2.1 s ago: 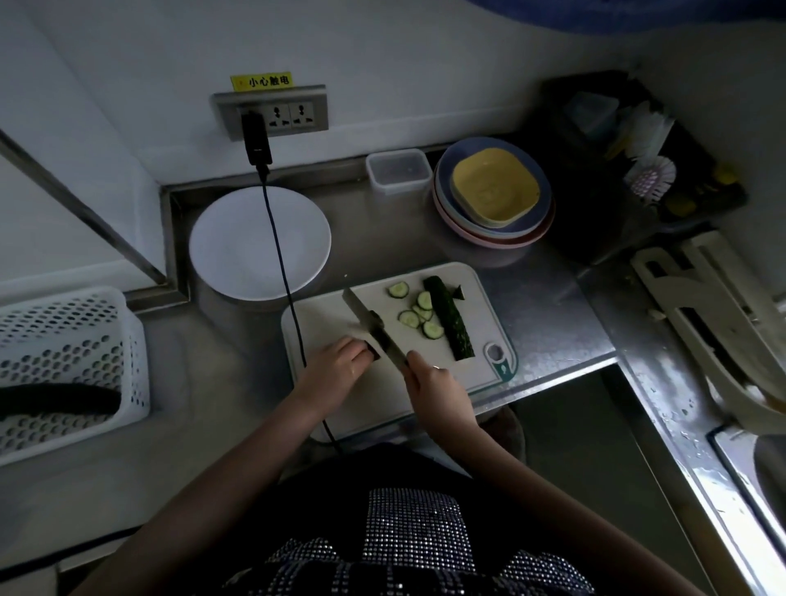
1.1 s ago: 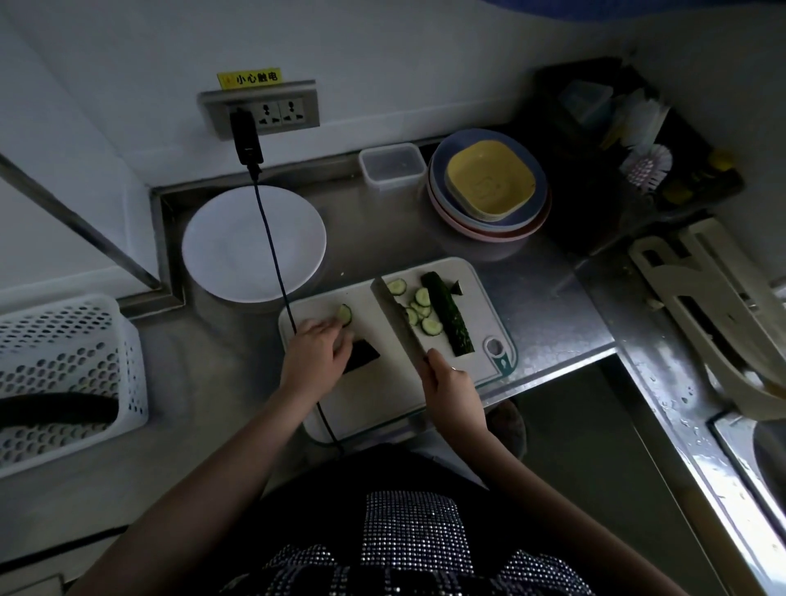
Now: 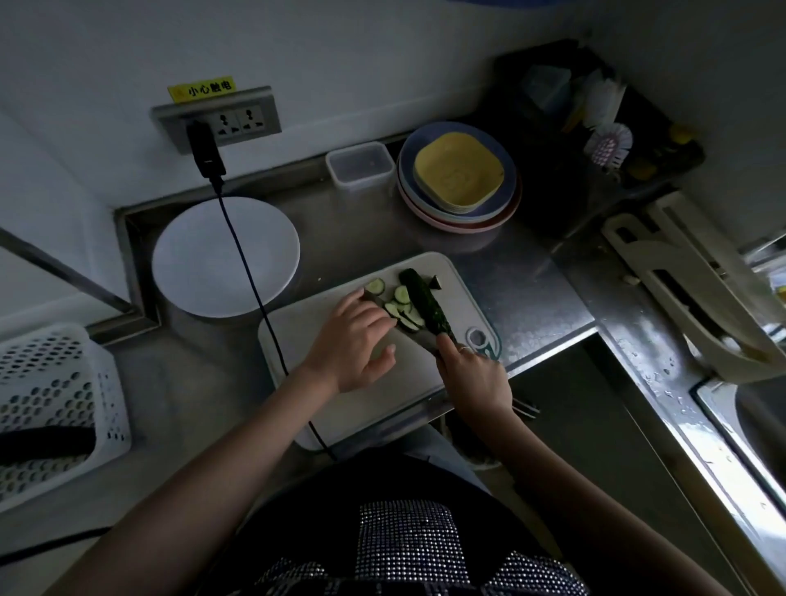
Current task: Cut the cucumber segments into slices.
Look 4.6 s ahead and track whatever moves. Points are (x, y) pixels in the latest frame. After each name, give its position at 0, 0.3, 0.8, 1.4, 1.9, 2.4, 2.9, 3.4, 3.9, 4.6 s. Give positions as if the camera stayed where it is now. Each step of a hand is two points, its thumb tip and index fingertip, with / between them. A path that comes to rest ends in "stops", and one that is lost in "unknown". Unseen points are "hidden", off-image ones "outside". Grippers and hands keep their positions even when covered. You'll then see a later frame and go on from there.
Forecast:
kitchen knife: (411, 329) (412, 338) (410, 343) (403, 338) (373, 333) (347, 352) (348, 350) (355, 350) stops
short dark green cucumber segment: (314, 366) (314, 366) (314, 366) (314, 366) (336, 363) stops
left hand: (393, 344)/(388, 327) (409, 341)/(399, 323) (424, 341)/(417, 334) (438, 331)/(428, 331) (345, 374)/(345, 363) (336, 381)/(351, 353) (336, 378)/(350, 353) (332, 377)/(348, 352) (336, 374)/(350, 350) (328, 389)/(345, 357)
right hand: (444, 358)/(442, 346) (439, 374)/(442, 351) (443, 378)/(443, 356) (437, 377)/(436, 342) (393, 365)/(402, 365) (378, 386)/(380, 373) (378, 386)/(381, 374) (391, 389)/(387, 378) (379, 379)/(389, 376) (391, 388)/(388, 378)

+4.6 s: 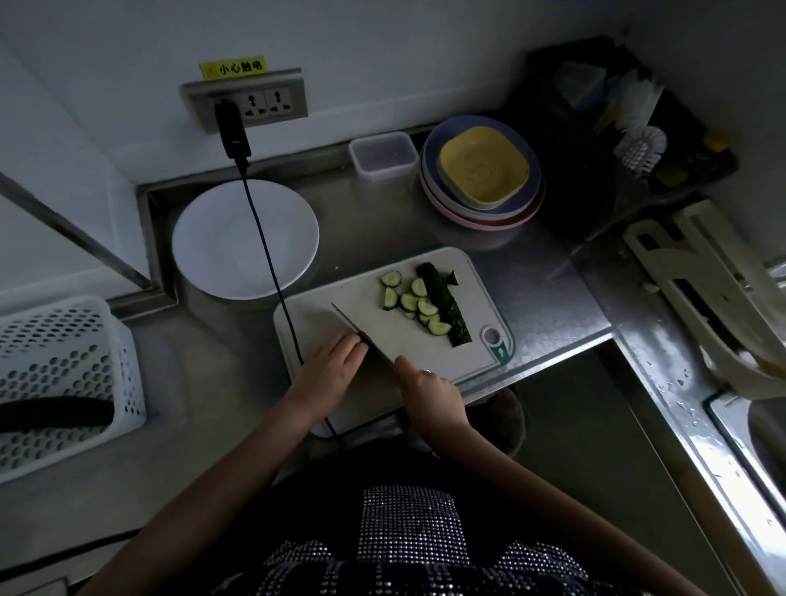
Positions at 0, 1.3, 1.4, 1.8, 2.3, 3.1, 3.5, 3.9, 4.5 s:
kitchen knife: (371, 342) (370, 340) (372, 340) (372, 332) (365, 336) (401, 325) (413, 335) (413, 321) (381, 336)
short dark green cucumber segment: (350, 350) (350, 350) (351, 349) (351, 351) (349, 353) (326, 356) (326, 356) (348, 352) (365, 350)
left hand: (340, 377)/(359, 347) (339, 375)/(357, 346) (340, 375)/(358, 347) (350, 361)/(362, 343) (349, 359)/(359, 344) (403, 356)/(402, 331) (428, 342)/(420, 319) (362, 356)/(351, 334) (355, 372)/(368, 338)
right hand: (404, 380)/(401, 370) (406, 380)/(401, 370) (406, 377)/(402, 367) (396, 362)/(402, 358) (389, 370)/(397, 364) (445, 395)/(440, 352) (438, 382)/(441, 333) (437, 357)/(443, 348) (409, 369)/(413, 361)

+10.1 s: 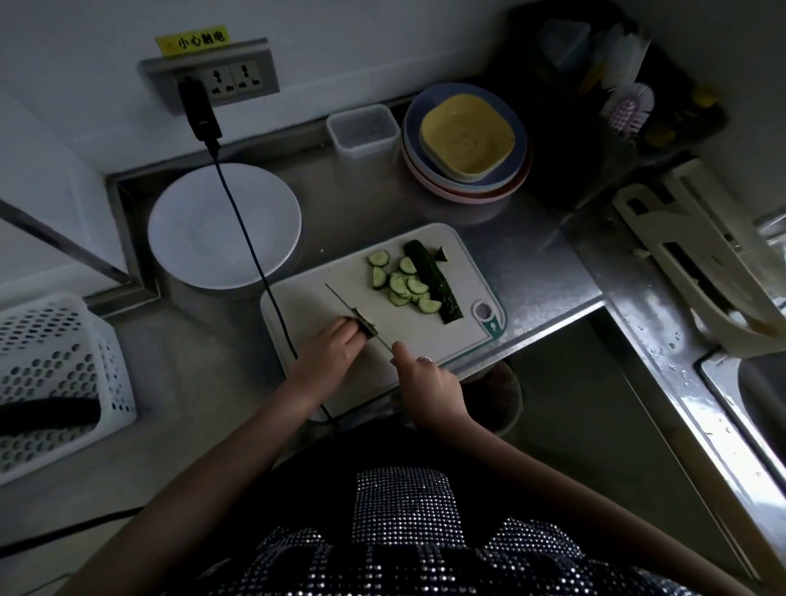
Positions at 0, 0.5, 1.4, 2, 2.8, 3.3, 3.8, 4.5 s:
kitchen knife: (367, 327) (370, 325) (368, 327) (372, 324) (402, 317) (399, 318) (402, 323) (396, 307)
left hand: (356, 342)/(363, 333) (352, 346)/(361, 339) (352, 343)/(359, 334) (352, 342)/(358, 335) (392, 302)/(380, 304) (380, 293)/(377, 293) (399, 312)/(396, 314) (346, 317)/(333, 308)
right hand: (392, 363)/(399, 354) (412, 369)/(400, 349) (391, 363)/(400, 358) (415, 366)/(402, 347) (430, 350)/(424, 322) (437, 356)/(428, 328) (439, 353)/(428, 327) (414, 341)/(425, 348)

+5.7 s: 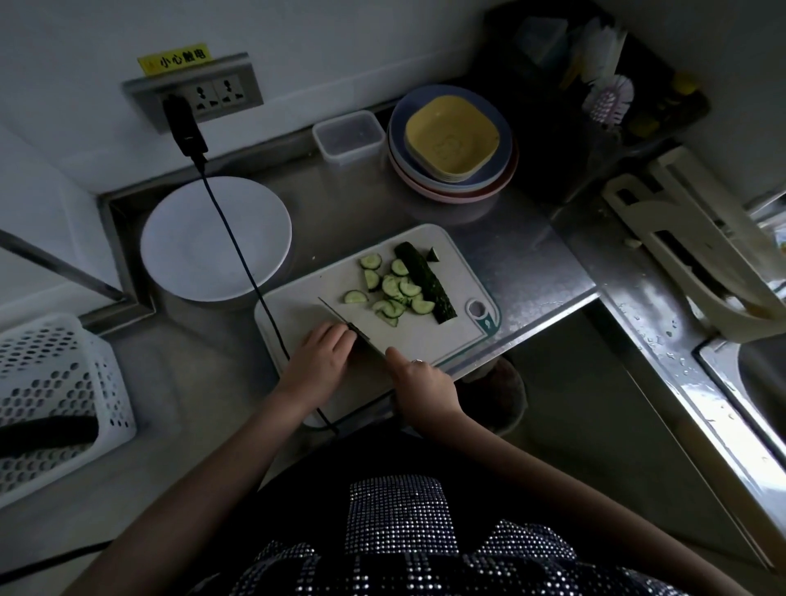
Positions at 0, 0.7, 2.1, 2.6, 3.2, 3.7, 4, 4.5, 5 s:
kitchen knife: (361, 335) (361, 334) (361, 328) (354, 333) (359, 337) (353, 336) (355, 338) (354, 340) (376, 318)
right hand: (401, 373)/(393, 359) (386, 367)/(397, 363) (385, 361)/(396, 359) (382, 367)/(390, 361) (401, 375)/(394, 362) (381, 369)/(389, 362) (381, 371)/(390, 363) (384, 373)/(388, 364) (410, 362)/(406, 352)

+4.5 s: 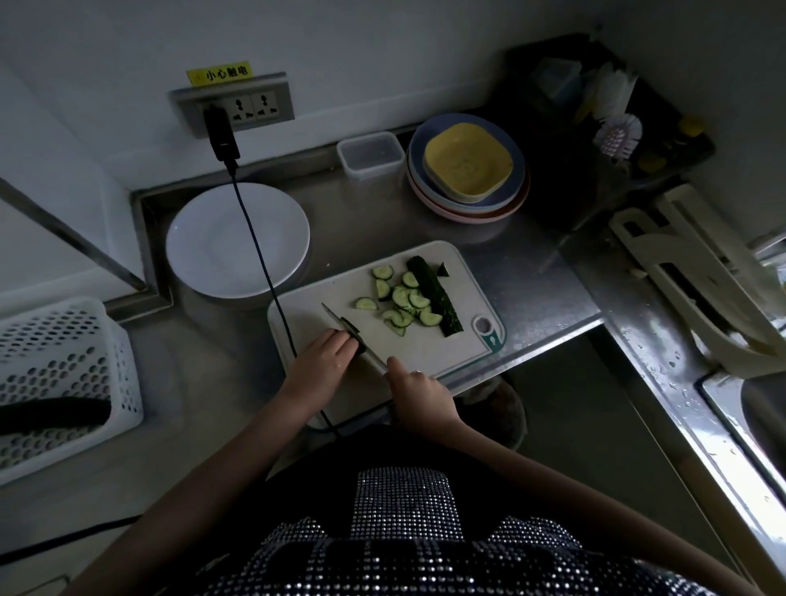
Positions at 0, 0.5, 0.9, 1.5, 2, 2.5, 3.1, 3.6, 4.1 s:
kitchen knife: (362, 345) (385, 326) (360, 343) (361, 347) (378, 331) (357, 346) (357, 347) (386, 324) (394, 328)
left hand: (345, 356)/(351, 350) (346, 353)/(349, 348) (345, 355)/(347, 349) (342, 355)/(347, 347) (344, 355)/(348, 350) (339, 361)/(346, 351) (340, 358)/(345, 352) (341, 358)/(345, 355) (386, 339)/(388, 322)
right hand: (389, 380)/(393, 372) (415, 371)/(411, 361) (383, 374)/(392, 370) (391, 383)/(393, 378) (408, 376)/(404, 368) (382, 377)/(389, 376) (393, 390)/(389, 377) (409, 365)/(411, 366) (419, 356)/(421, 346)

